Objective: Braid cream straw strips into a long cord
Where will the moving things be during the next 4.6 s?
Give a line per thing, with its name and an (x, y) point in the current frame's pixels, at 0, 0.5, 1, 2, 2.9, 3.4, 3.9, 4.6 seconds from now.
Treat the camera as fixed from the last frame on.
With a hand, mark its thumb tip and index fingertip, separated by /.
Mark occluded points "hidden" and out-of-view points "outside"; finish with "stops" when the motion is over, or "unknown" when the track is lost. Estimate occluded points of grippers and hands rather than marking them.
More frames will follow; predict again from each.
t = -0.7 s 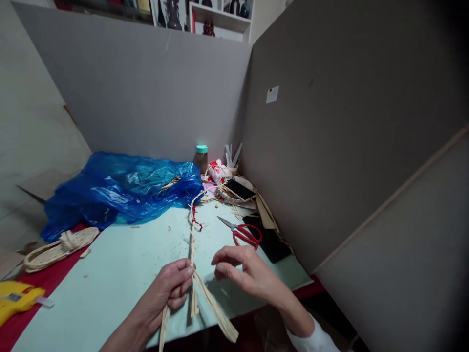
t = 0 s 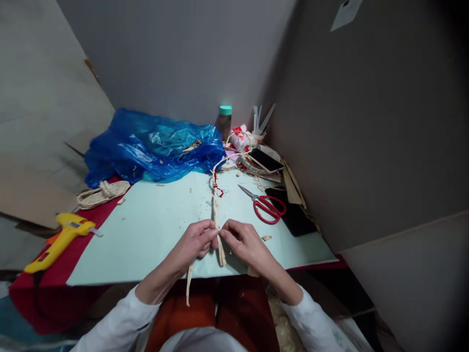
right hand: (223, 230)/(225, 241) (225, 256)/(212, 253) (217, 231)/(212, 230) (228, 231)/(216, 238) (235, 238)/(230, 228) (291, 180)/(287, 182) unknown

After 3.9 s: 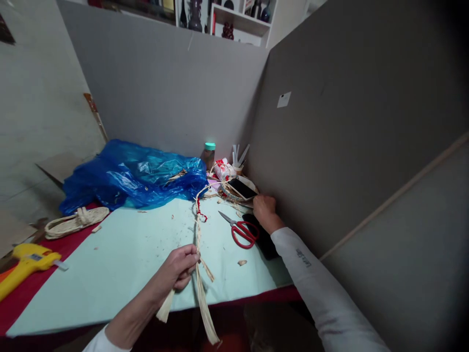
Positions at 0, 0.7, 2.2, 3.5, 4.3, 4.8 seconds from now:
braided cream straw cord: (198, 240) (200, 238) (183, 251) (188, 248) (190, 248) (185, 249)
cream straw strip: hidden (250, 199) (198, 269) (196, 264) (226, 301) outside
left hand: (203, 252)/(194, 260) (202, 254)/(195, 257) (194, 264)/(194, 267) (195, 266)/(195, 261) (195, 274)/(198, 270) (191, 274)/(191, 266)

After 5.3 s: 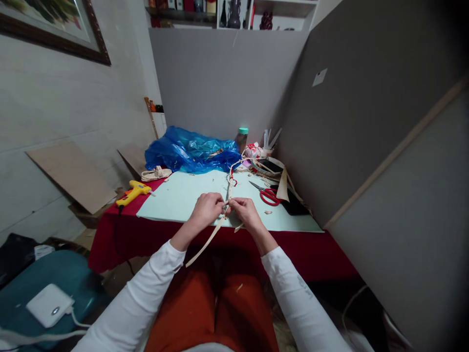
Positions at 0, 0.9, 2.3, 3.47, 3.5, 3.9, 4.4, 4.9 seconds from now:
cream straw strip: (205, 245) (202, 241) (201, 242) (247, 244) (247, 245) (230, 254) hidden hidden
left hand: (224, 205)/(226, 209) (234, 205)/(234, 204) (229, 208)/(227, 203) (236, 205)/(233, 207) (236, 205)/(232, 207) (234, 208)/(229, 213) (231, 208)/(230, 210) (229, 210)/(229, 211)
right hand: (228, 200)/(228, 211) (230, 204)/(230, 209) (226, 204)/(226, 211) (230, 204)/(230, 207) (230, 205)/(230, 207) (233, 210)/(234, 210) (232, 220)/(227, 212) (228, 203)/(228, 213)

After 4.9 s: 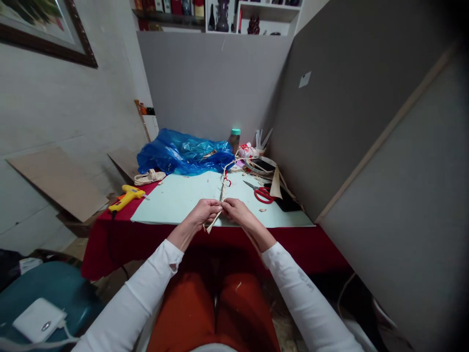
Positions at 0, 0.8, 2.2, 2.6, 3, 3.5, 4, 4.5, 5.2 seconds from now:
cream straw strip: hidden (252, 245) hidden (215, 241) (212, 241) (211, 245) (209, 243) (209, 244) (213, 241)
cream straw strip: hidden hidden hidden hidden hidden hidden (274, 164) (276, 164) (231, 212)

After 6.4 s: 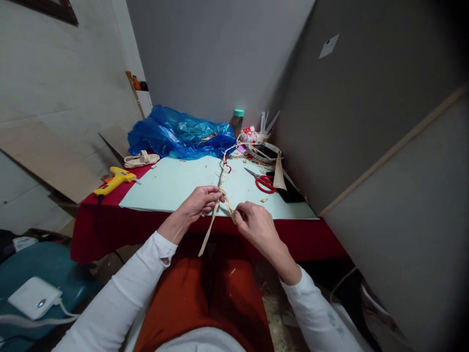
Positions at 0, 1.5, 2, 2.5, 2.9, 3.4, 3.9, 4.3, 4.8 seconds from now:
cream straw strip: (208, 232) (208, 238) (199, 237) hidden hidden hidden hidden hidden hidden
cream straw strip: (229, 205) (226, 197) (226, 198) (243, 218) (259, 238) (239, 241) (240, 239) (240, 237) (248, 236)
left hand: (226, 196)/(224, 198) (223, 196)/(222, 196) (225, 196)/(223, 195) (225, 201)/(227, 203) (219, 198)/(223, 198) (217, 200)/(220, 194) (232, 218)/(234, 201) (222, 197)/(222, 195) (230, 201)/(228, 204)
right hand: (237, 212)/(238, 220) (229, 197)/(224, 202) (227, 198)/(225, 201) (230, 200)/(231, 203) (226, 198)/(225, 205) (223, 196)/(219, 201) (226, 196)/(224, 201) (229, 195)/(230, 204) (229, 196)/(228, 206)

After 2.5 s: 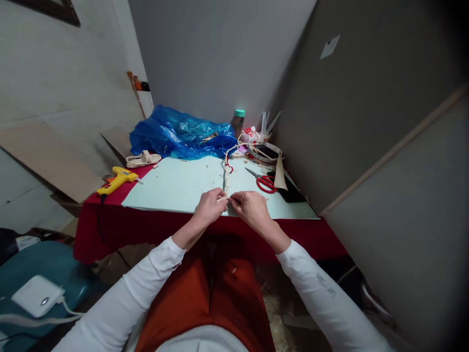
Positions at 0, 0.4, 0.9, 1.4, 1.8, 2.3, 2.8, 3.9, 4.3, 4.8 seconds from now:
cream straw strip: (245, 218) (261, 237) (240, 241) (241, 238) (241, 236) (249, 235) (276, 234) (215, 244) (214, 231) (212, 215)
left hand: (226, 201)/(228, 202) (221, 198)/(224, 198) (218, 200)/(221, 193) (233, 217)/(235, 201) (224, 197)/(224, 194) (232, 201)/(229, 204) unknown
right hand: (232, 199)/(232, 203) (227, 198)/(226, 205) (224, 196)/(221, 200) (227, 196)/(226, 201) (231, 195)/(232, 203) (231, 195)/(229, 206) (234, 208)/(229, 207) (220, 198)/(224, 207) (221, 198)/(223, 206) (226, 199)/(226, 204)

